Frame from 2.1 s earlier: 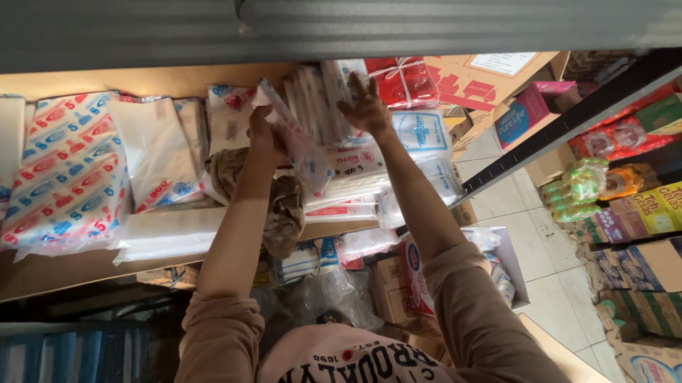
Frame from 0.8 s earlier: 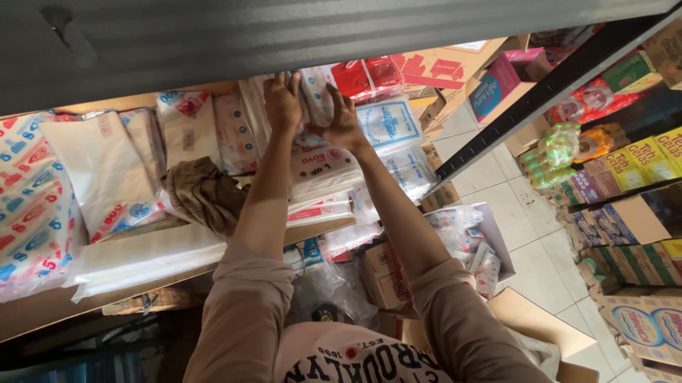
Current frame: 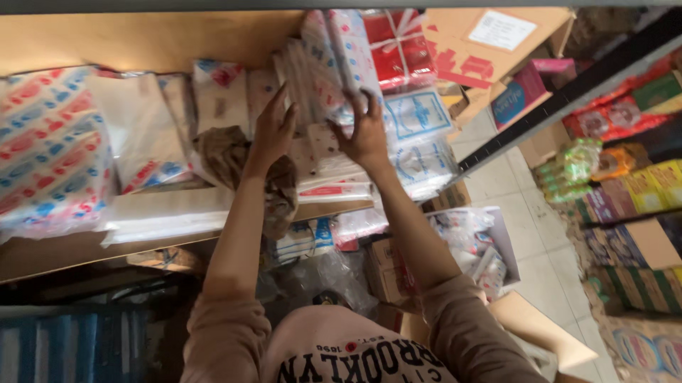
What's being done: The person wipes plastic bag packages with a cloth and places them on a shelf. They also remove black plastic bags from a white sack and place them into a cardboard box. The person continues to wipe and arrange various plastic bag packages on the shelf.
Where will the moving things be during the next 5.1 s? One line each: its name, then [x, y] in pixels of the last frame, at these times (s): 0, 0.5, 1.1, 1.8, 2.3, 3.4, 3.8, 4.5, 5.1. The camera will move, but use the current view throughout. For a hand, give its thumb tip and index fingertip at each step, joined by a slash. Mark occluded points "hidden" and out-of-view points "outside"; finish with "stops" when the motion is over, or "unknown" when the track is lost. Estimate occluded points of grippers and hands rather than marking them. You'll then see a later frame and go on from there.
brown wiping cloth: [240, 170] [228, 180] [349, 224] [375, 265] [254, 180] hidden hidden hidden hidden
left hand: [294, 112]/[284, 90] [208, 217]/[192, 187] [226, 212]/[217, 174] [359, 261]/[357, 222] [243, 194]/[219, 160] [428, 285]/[440, 281] [457, 286]/[465, 284] [459, 278]/[462, 272] [475, 289]/[459, 261]
right hand: [331, 125]/[344, 92] [253, 187]/[257, 151] [397, 223]/[394, 202] [378, 263]/[382, 237] [359, 250]/[363, 227] [417, 280]/[427, 273] [444, 296]/[448, 293] [468, 288]/[475, 291] [480, 299]/[475, 294]

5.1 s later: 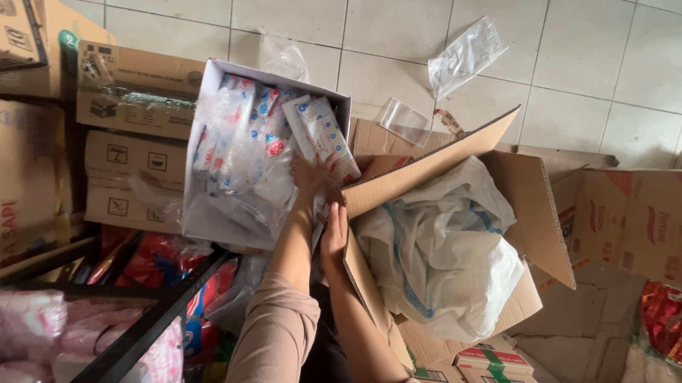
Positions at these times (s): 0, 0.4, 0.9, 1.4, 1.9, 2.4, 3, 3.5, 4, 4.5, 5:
bunch of white plastic bag packages with red and blue 5s: [322, 136] [321, 139] [274, 202] outside outside outside outside outside outside outside outside
left hand: [336, 156]/[290, 150] [332, 150]/[307, 153] [283, 224]/[261, 207] outside outside outside outside outside outside outside outside
right hand: [337, 208]/[332, 198] [335, 208]/[329, 195] [287, 235]/[309, 213] outside outside outside outside outside outside outside outside

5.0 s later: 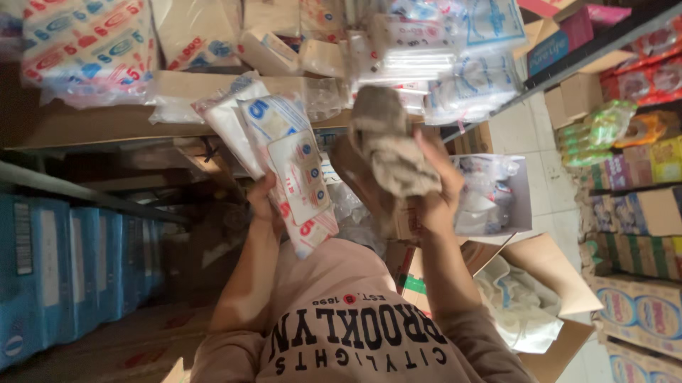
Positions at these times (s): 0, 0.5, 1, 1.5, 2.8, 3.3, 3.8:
brown wiping cloth: [392, 154] [280, 187] [334, 184] [334, 180] [283, 219] [294, 153] [296, 173]
bunch of white plastic bag packages with red and blue 5s: [282, 170] [240, 137] [268, 161] [264, 158] [258, 155] [277, 184] [240, 132]
left hand: [269, 178]/[289, 161] [266, 172]/[282, 161] [270, 170]/[277, 157] [257, 190]/[261, 159] [242, 178]/[279, 159] [270, 183]/[290, 172] [256, 158]/[272, 143]
right hand: [422, 177]/[415, 144] [278, 243]/[286, 187] [330, 222]/[334, 194] [324, 207]/[339, 173] [303, 252]/[281, 239] [315, 189]/[294, 158] [289, 230]/[304, 180]

